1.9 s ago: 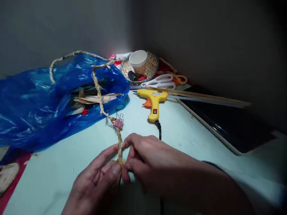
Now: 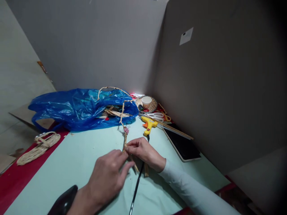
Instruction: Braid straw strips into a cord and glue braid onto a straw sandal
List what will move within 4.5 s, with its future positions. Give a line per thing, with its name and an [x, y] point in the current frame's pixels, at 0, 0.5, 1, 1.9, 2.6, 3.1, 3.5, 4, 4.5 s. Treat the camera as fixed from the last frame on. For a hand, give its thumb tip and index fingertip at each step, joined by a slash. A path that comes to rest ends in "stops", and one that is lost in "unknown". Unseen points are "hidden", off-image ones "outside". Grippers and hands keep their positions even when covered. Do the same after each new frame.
left hand: [130, 159]/[130, 164] [131, 146]/[127, 153] [129, 148]/[129, 151] [126, 148]/[123, 155] [125, 166]/[132, 159] [126, 151]/[127, 154] [124, 152]/[126, 150] [125, 153]/[124, 154] [127, 148]/[124, 155]
right hand: [125, 149]/[126, 155] [128, 148]/[129, 156] [125, 169]/[123, 171] [126, 148]/[127, 154] [128, 151]/[128, 156] [124, 149]/[127, 155] [125, 150]/[129, 162] [127, 151]/[131, 160] [122, 167]/[122, 170]

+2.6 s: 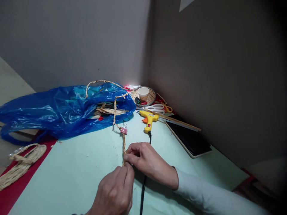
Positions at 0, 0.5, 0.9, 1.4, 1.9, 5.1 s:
braided straw cord: [124, 143] [123, 141] [125, 142] [124, 143] [122, 144] [120, 114]
woven straw sandal with pearls: [22, 165] [22, 165] [22, 165] [22, 165] [22, 165] [122, 137]
left hand: [125, 175]/[132, 165] [124, 158]/[125, 161] [122, 160]/[124, 156] [123, 159]/[122, 161] [125, 153]/[122, 163] unknown
right hand: [127, 156]/[128, 162] [120, 156]/[125, 162] [123, 156]/[130, 168] [125, 158]/[132, 166] [121, 181]/[121, 182] [135, 131]/[135, 133]

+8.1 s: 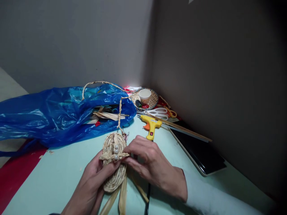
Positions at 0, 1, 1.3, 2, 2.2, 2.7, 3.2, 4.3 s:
woven straw sandal with pearls: [114, 161] [114, 162] [113, 162] [112, 161] [111, 162] [111, 154] [113, 146] [108, 142]
left hand: [122, 157]/[120, 142] [121, 153]/[114, 139] [120, 160]/[112, 140] [122, 159]/[118, 143] [121, 161]/[117, 142] unknown
right hand: [123, 159]/[122, 159] [127, 157]/[123, 158] [125, 159]/[123, 159] [126, 158]/[124, 159] [126, 160]/[124, 160] [124, 162]/[124, 159] [146, 127]/[147, 128] [120, 141]/[118, 131]

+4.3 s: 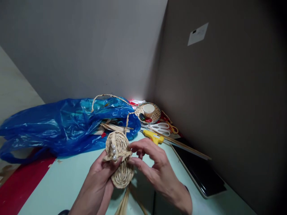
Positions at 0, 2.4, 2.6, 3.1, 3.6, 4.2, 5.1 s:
woven straw sandal with pearls: [120, 159] [120, 186] [118, 187] [116, 186] [115, 184] stops
white-handled scissors: [157, 128] [157, 128] [154, 127] [165, 119] [161, 169] [131, 182] [126, 176]
left hand: [128, 156]/[122, 139] [126, 168]/[126, 166] [126, 164]/[125, 166] [122, 163]/[120, 167] [119, 159]/[119, 161] [112, 152]/[109, 151] [115, 158]/[112, 158]
right hand: [131, 159]/[129, 149] [159, 128]/[159, 124] [159, 132]/[159, 127] [177, 126]/[174, 118] [159, 209]/[155, 187] outside/[134, 188] [126, 197]/[127, 188]

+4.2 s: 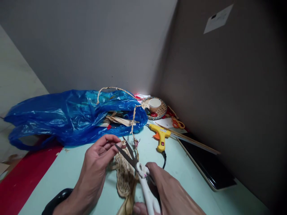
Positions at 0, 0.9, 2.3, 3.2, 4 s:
woven straw sandal with pearls: [124, 171] [125, 173] [125, 174] [127, 171] [131, 155]
white-handled scissors: [141, 171] [136, 166] hidden outside hidden
left hand: [123, 141]/[118, 141] [125, 147]/[122, 147] [92, 156]/[91, 154] [124, 171]/[119, 170] [132, 154]/[130, 138]
right hand: [138, 206]/[143, 178] [137, 185]/[137, 177] unknown

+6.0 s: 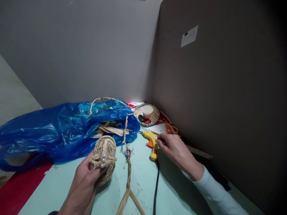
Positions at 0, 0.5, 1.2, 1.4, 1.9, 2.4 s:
woven straw sandal with pearls: [104, 159] [116, 168] [118, 170] [116, 169] [104, 157] [98, 156]
left hand: [115, 160]/[107, 143] [125, 170]/[122, 151] [126, 172]/[122, 150] [123, 166]/[119, 155] [108, 159]/[104, 148] [106, 155]/[102, 150]
right hand: [158, 139]/[159, 146] [128, 170]/[125, 171] [129, 169]/[128, 172] [129, 166]/[129, 165] [153, 147]/[160, 152] [157, 149]/[158, 148]

